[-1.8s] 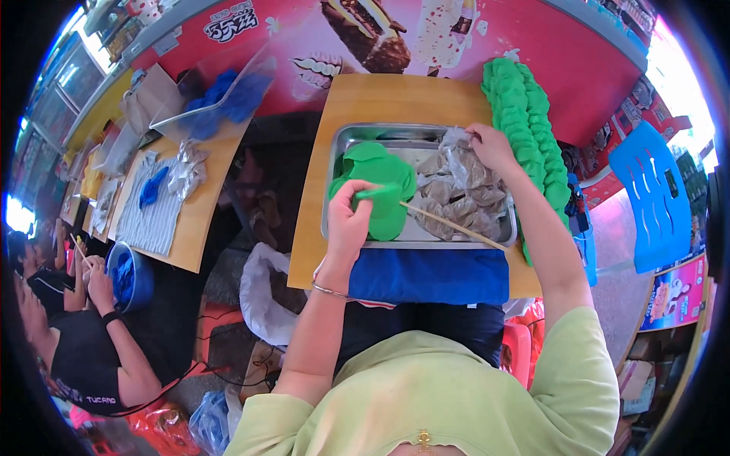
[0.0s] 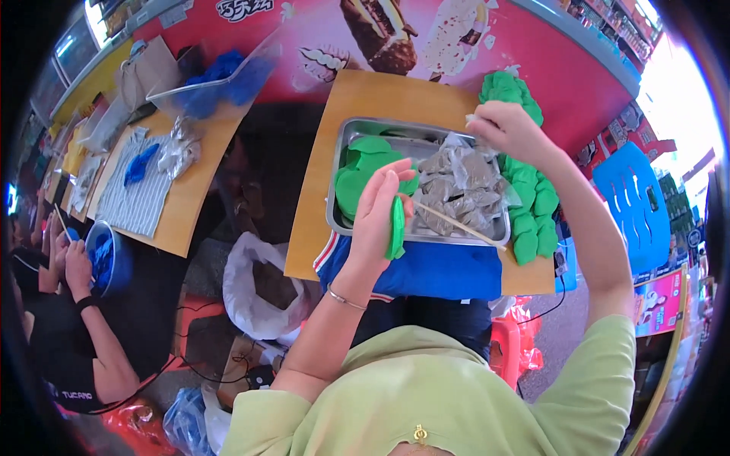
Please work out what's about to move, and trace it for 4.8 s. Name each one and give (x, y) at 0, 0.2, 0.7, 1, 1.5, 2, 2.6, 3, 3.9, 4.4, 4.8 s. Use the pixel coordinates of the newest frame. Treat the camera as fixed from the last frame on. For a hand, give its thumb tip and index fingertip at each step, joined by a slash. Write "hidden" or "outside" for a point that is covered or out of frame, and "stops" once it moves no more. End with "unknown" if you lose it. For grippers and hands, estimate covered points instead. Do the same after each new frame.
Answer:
green fabric pouch: (396, 227) (403, 229) (415, 242) (406, 238) (397, 238) (396, 253) (393, 246) (389, 255) (404, 223) (398, 202) (409, 206)
clear packet of brown filling: (471, 163) (468, 149) (443, 175) (436, 180) (425, 187) (416, 196) (424, 199) (417, 206) (451, 232) (433, 252) (422, 258)
left hand: (392, 166)/(409, 156) (407, 174)/(409, 154) (433, 196)/(429, 173) (414, 184)/(420, 173) (402, 180)/(408, 171) (409, 182)/(403, 181) (402, 185)/(406, 177) (404, 176)/(420, 176) (398, 184)/(402, 178) (388, 180)/(384, 175) (397, 186)/(394, 181)
right hand: (479, 113)/(491, 116) (473, 116)/(481, 121) (463, 136)/(459, 138) (470, 143)/(465, 142) (467, 162)/(462, 155) (448, 172)/(452, 160) (463, 179)/(453, 169) (450, 184)/(445, 157) (464, 201)/(443, 198) (437, 233)/(429, 210) (425, 243)/(423, 213)

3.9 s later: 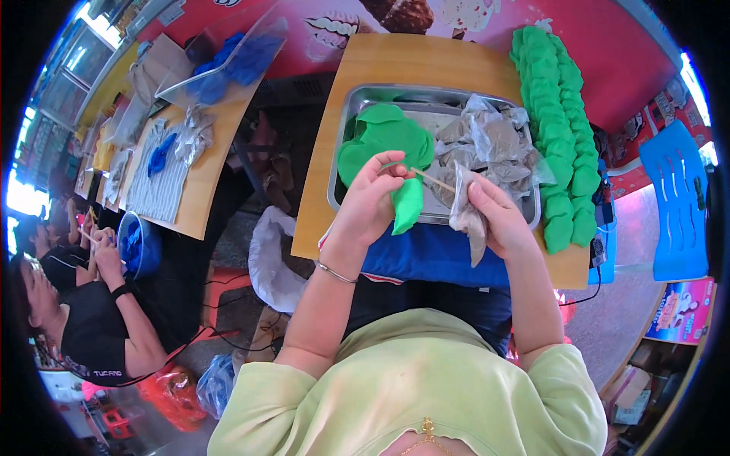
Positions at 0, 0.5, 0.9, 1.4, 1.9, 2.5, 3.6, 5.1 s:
green fabric pouch: (407, 205) (401, 181) (414, 186) (438, 188) (449, 189) (450, 186) (444, 196) (457, 191)
clear packet of brown filling: (468, 213) (445, 234) (433, 241) (453, 227) (461, 225) (455, 227) (458, 230) (474, 216)
left hand: (398, 163)/(406, 154) (388, 157)/(384, 151) (399, 163)/(395, 158) (449, 201)/(433, 189) (449, 208)/(443, 201) (447, 206)/(442, 197) (444, 228)/(440, 209) (457, 213)/(450, 207)
right hand: (476, 181)/(454, 176) (442, 220)/(435, 191) (429, 231)/(429, 195) (451, 205)/(454, 196) (459, 198)/(461, 193) (458, 194)/(452, 184) (452, 197)/(460, 197) (465, 201)/(478, 197)

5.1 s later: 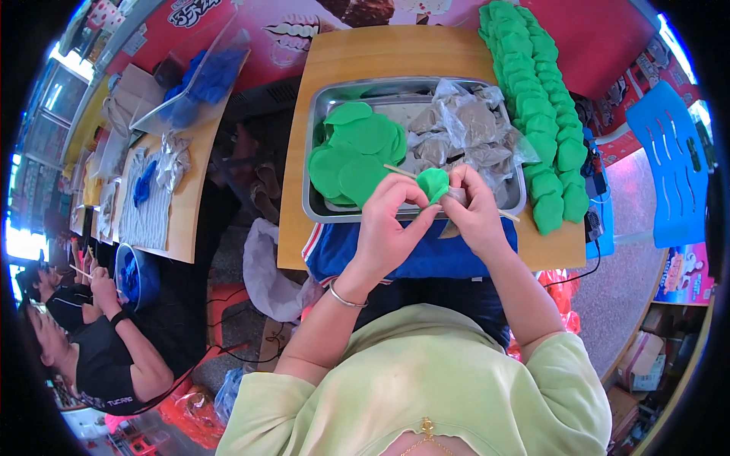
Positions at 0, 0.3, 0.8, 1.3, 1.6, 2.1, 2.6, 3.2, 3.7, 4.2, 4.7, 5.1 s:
green fabric pouch: (432, 185) (426, 183) (433, 189) (418, 207) (396, 212) (408, 207) (408, 213) (400, 201) (398, 215) (397, 208) (385, 202) (392, 196)
clear packet of brown filling: (454, 209) (440, 207) (456, 203) (453, 204) (434, 221) (448, 210) (442, 209) (437, 183) (424, 211) (435, 195) (418, 201) (433, 190)
left hand: (434, 208)/(426, 202) (415, 195)/(406, 194) (439, 211)/(433, 201) (426, 196)/(425, 186) (405, 187)/(406, 187) (423, 197)/(416, 186) (426, 207)/(420, 195) (425, 203)/(414, 183) (416, 210)/(407, 199) (391, 187)/(400, 184) (384, 179)/(394, 172) (384, 177)/(391, 172)
right hand: (442, 194)/(456, 188) (433, 201)/(448, 194) (441, 193)/(456, 182) (434, 202)/(445, 188) (420, 220)/(422, 195) (442, 205)/(433, 194) (437, 212)/(430, 198) (434, 193)/(425, 171) (429, 214)/(415, 199) (429, 205)/(417, 181) (414, 205)/(408, 187) (423, 196)/(420, 167)

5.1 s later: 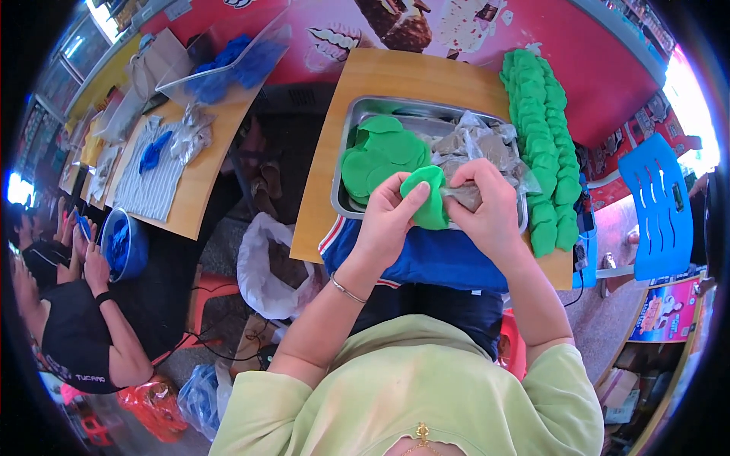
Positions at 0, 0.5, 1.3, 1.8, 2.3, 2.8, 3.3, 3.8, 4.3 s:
clear packet of brown filling: (463, 197) (448, 208) (447, 195) (450, 196) (439, 211) (444, 206) (443, 209) (450, 195) (452, 198)
left hand: (424, 180)/(428, 178) (416, 177)/(425, 173) (429, 196)/(421, 194) (419, 187)/(416, 186) (418, 187)/(416, 188) (426, 197)/(424, 199) (427, 199)/(424, 199) (429, 189)/(430, 193) (433, 192)/(434, 191)
right hand: (453, 202)/(456, 175) (446, 214)/(441, 188) (445, 196)/(446, 182) (460, 199)/(453, 179) (443, 217)/(440, 198) (444, 213)/(444, 194) (448, 210)/(444, 196) (448, 199)/(451, 196) (449, 204)/(453, 193)

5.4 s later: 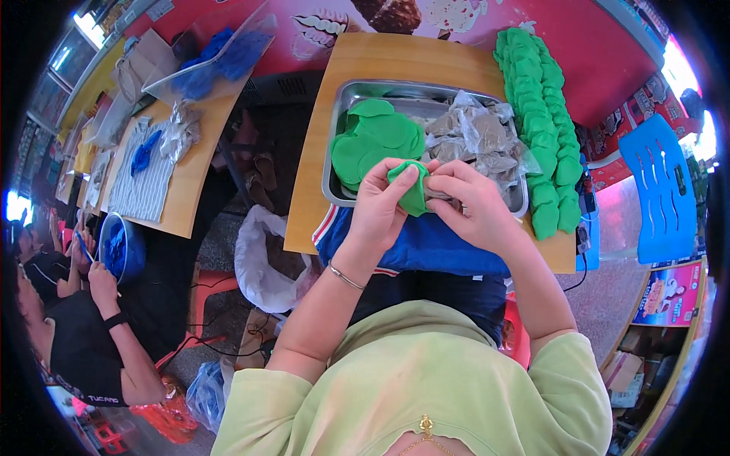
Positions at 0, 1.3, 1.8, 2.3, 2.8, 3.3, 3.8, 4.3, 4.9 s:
green fabric pouch: (411, 188) (423, 179) (416, 179) (413, 184) (432, 183) (426, 197) (433, 199) (432, 194) (433, 191)
clear packet of brown filling: (438, 193) (450, 177) (446, 190) (431, 198) (451, 186) (441, 191) stops
left hand: (417, 167)/(421, 165) (435, 177)/(434, 165) (412, 165)/(422, 158) (409, 166)/(427, 165) (440, 180)/(431, 167) (429, 198)/(426, 190) stops
right hand: (439, 196)/(436, 185) (440, 171)/(442, 159) (438, 182)/(437, 171) (446, 205)/(436, 173) (460, 189)/(456, 177) (450, 198)/(450, 187) (448, 195)/(458, 185) (456, 201)/(457, 190) (443, 193)/(448, 183)

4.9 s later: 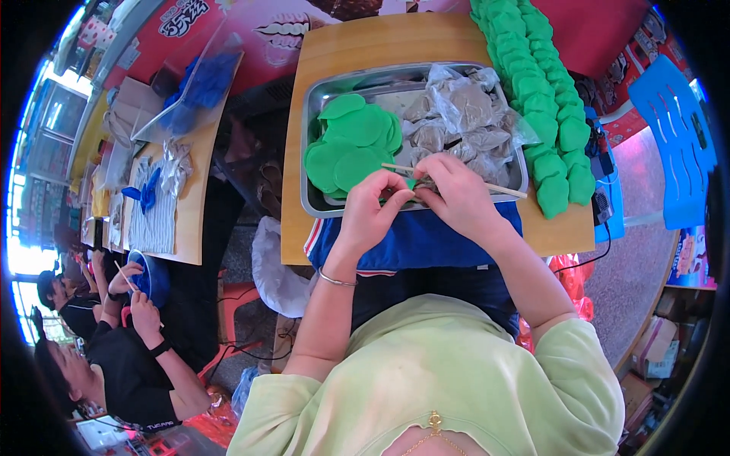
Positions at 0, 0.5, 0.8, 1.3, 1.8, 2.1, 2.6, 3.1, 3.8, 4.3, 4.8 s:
green fabric pouch: (414, 188) (424, 207) (416, 236) (413, 242) (415, 243) (417, 243) (421, 238) (416, 247) (415, 250) (416, 248) (428, 228)
clear packet of brown filling: (423, 187) (427, 210) (429, 223) (427, 232) (425, 241) (424, 246) hidden hidden hidden hidden hidden
left hand: (411, 192)/(405, 188) (414, 211)/(405, 201) (411, 240)/(403, 231) (403, 240)/(399, 235) (413, 249)/(409, 240) (408, 256)/(405, 243) (413, 262)/(417, 248) (409, 263)/(408, 249) (412, 256)/(410, 244) (412, 248)/(408, 236) (422, 228)/(413, 223)
right hand: (426, 188)/(429, 176) (439, 195)/(439, 186) (431, 230)/(432, 216) (430, 240)/(428, 231) (433, 244)/(427, 234) (438, 247)/(436, 233) (439, 242)/(443, 236) (438, 242)/(439, 236) (437, 252)/(435, 242) (437, 248)/(440, 239) (436, 220)/(442, 207)

